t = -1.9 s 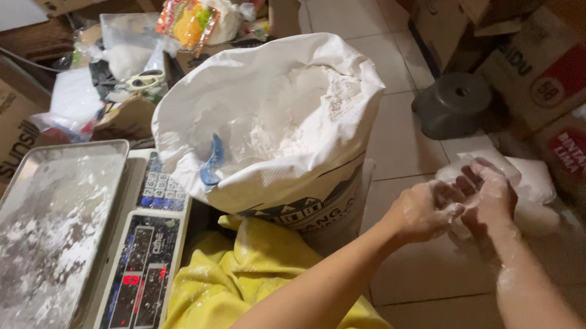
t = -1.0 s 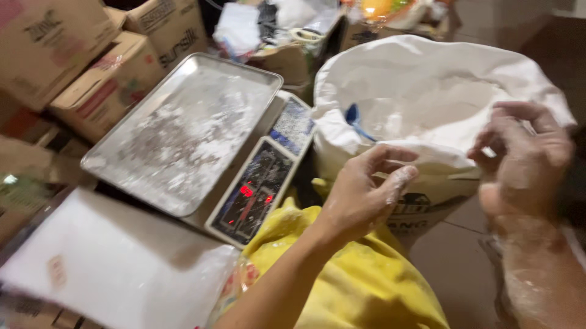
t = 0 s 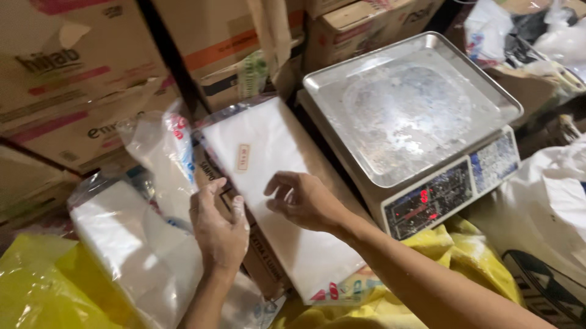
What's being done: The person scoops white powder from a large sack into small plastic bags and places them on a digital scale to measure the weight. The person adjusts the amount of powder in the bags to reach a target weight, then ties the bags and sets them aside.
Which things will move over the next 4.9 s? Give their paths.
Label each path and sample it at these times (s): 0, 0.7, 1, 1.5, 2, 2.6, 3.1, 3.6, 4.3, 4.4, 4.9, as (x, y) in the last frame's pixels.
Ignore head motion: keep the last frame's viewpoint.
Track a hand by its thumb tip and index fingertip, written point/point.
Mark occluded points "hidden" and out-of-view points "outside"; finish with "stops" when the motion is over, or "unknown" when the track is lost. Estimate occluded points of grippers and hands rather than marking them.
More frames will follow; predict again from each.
narrow pack of clear plastic bags: (167, 174) (182, 151) (275, 173) (281, 186) (280, 188) (276, 187) (276, 187) (224, 201) stops
clear plastic bag for powder: hidden hidden hidden hidden hidden (393, 153) (388, 144) (396, 114) (412, 76) (418, 79) (421, 107)
empty clear plastic bag: hidden hidden hidden hidden hidden hidden hidden hidden (287, 59) (301, 49) (232, 140)
left hand: (239, 199)/(220, 179) (189, 178)/(186, 172) (292, 200)/(297, 198) (312, 216)/(301, 194) (394, 179)/(387, 139) (342, 160)/(342, 140) (399, 173)/(361, 116) (315, 143)/(318, 136) (421, 94)/(408, 80) (400, 95)/(402, 87) (194, 133)/(185, 131)
right hand: (268, 205)/(269, 197) (298, 189)/(295, 184) (364, 136)/(360, 125) (391, 167)/(401, 163) (403, 144)/(402, 143) (434, 113)/(425, 120) (417, 85)/(411, 91) (459, 56)/(454, 68) (491, 89)/(494, 95) (498, 92)/(501, 97) (521, 93)/(523, 101)

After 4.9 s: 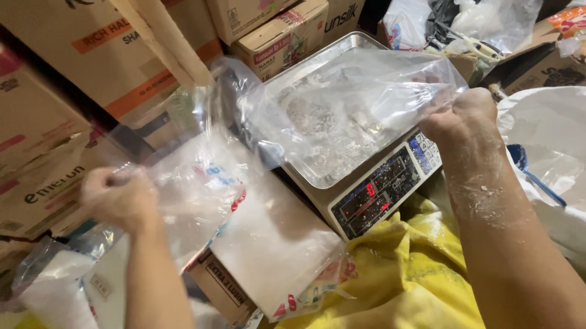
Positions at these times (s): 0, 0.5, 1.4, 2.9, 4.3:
clear plastic bag for powder: (353, 101) (343, 100) (366, 122) (426, 87) (512, 172)
translucent plastic scoop: hidden (567, 178) (567, 178) (567, 178) (574, 208)
left hand: (126, 175)/(114, 176) (299, 103)/(278, 112) (387, 96)/(349, 117) (401, 70)/(418, 51) (492, 148)/(495, 122)
right hand: (434, 72)/(440, 78) (412, 60)/(417, 69) (386, 108)/(374, 112) (451, 110)/(454, 95) outside/(578, 144)

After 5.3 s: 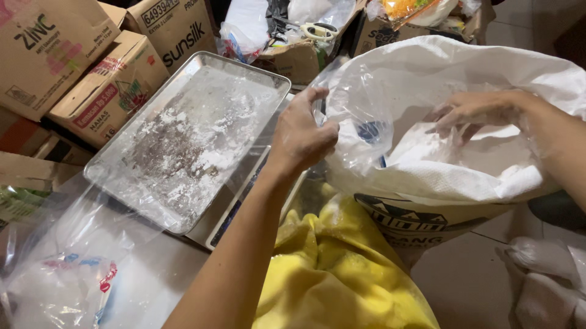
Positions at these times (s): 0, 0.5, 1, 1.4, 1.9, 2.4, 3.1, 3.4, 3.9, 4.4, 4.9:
clear plastic bag for powder: (353, 128) (361, 129) (371, 132) (374, 138) (378, 139) (394, 134) (362, 139) (358, 135) (351, 137) (345, 133) (351, 135)
translucent plastic scoop: (430, 142) (437, 134) (465, 96) (465, 77) (443, 43) (485, 37) (478, 95) (469, 115) (421, 146) (419, 147) (463, 98)
left hand: (328, 127)/(321, 92) (339, 116)/(331, 81) (358, 99)/(350, 92) (402, 74)/(399, 78) (402, 73)/(419, 38) (373, 80)/(368, 38) (346, 78)/(350, 38) (345, 82)/(349, 39) (345, 78)/(349, 34) (333, 67)/(340, 22) (353, 46)/(367, 34)
right hand: (435, 132)/(434, 120) (466, 114)/(462, 115) (513, 78)/(506, 78) (495, 32)/(498, 37) (417, 79)/(462, 14) (511, 31)/outside (474, 105)/(527, 39) (462, 120)/(441, 79) (423, 161)/(435, 152) (439, 133)/(442, 133) (505, 73)/(503, 83)

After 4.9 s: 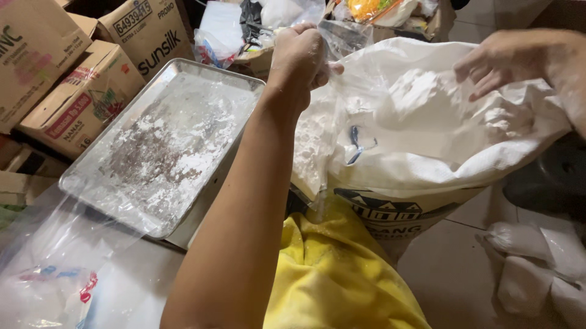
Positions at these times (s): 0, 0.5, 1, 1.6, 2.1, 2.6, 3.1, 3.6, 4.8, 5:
clear plastic bag for powder: (320, 133) (338, 136) (337, 137) (328, 141) (317, 141) (317, 134) (323, 143) stops
translucent plastic scoop: (426, 93) (429, 52) (386, 45) (383, 37) (390, 24) (418, 112) (443, 114) (403, 135) (425, 94) (443, 62)
left hand: (315, 47)/(327, 36) (365, 44)/(369, 47) (359, 59)/(366, 33) (339, 63)/(342, 9) (319, 59)/(317, 3) (307, 62)/(302, 9) (323, 68)/(318, 12) (320, 71)/(315, 13) (328, 60)/(323, 13) (327, 60)/(323, 13)
right hand: (461, 68)/(461, 77) (459, 36)/(473, 31) (372, 73)/(409, 9) (374, 67)/outside (387, 38)/outside (409, 105)/(466, 67) (420, 125)/(418, 90) (412, 148)/(427, 113) (458, 73)/(460, 84) (482, 31)/(483, 44)

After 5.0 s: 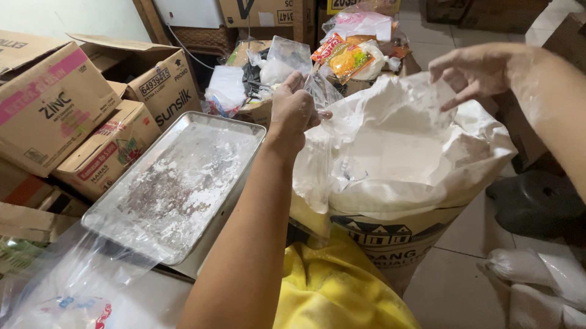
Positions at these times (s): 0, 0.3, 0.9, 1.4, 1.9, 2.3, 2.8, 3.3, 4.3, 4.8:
translucent plastic scoop: (403, 102) (373, 89) (340, 65) (361, 70) (415, 83) (445, 100) (419, 157) (390, 174) (359, 90) (338, 69)
right hand: (427, 78)/(432, 87) (382, 67)/(390, 61) (331, 92)/(350, 31) (367, 69)/(400, 28) (436, 65)/(445, 63) (447, 120)/(424, 83) (402, 175)/(421, 160) (401, 155)/(400, 161) (349, 84)/(375, 50) (326, 91)/(349, 33)

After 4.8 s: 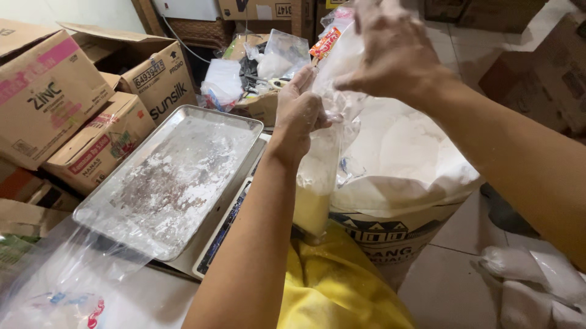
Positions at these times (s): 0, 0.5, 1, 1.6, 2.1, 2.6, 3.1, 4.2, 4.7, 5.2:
clear plastic bag for powder: (318, 175) (316, 175) (312, 177) (307, 176) (277, 101) (150, 88) (144, 125) (152, 130) (128, 129) (130, 126)
translucent plastic scoop: (346, 64) (371, 62) (415, 112) hidden hidden hidden hidden hidden hidden hidden
left hand: (317, 107)/(309, 68) (312, 105)/(305, 67) (306, 108)/(300, 67) (295, 115)/(292, 66) (210, 37)/outside (41, 12)/outside (47, 76)/(42, 39) (40, 87)/(51, 46) (35, 67)/(44, 45) (40, 88)/(54, 47)
right hand: (333, 87)/(359, 26) (371, 61)/(412, 18) (419, 100)/(443, 90) (341, 118)/(343, 126) (314, 16)/(309, 26) (178, 5)/(181, 23) (149, 57)/(165, 79) (199, 130)/(213, 143) (207, 126)/(212, 130) (332, 63)/(325, 77)

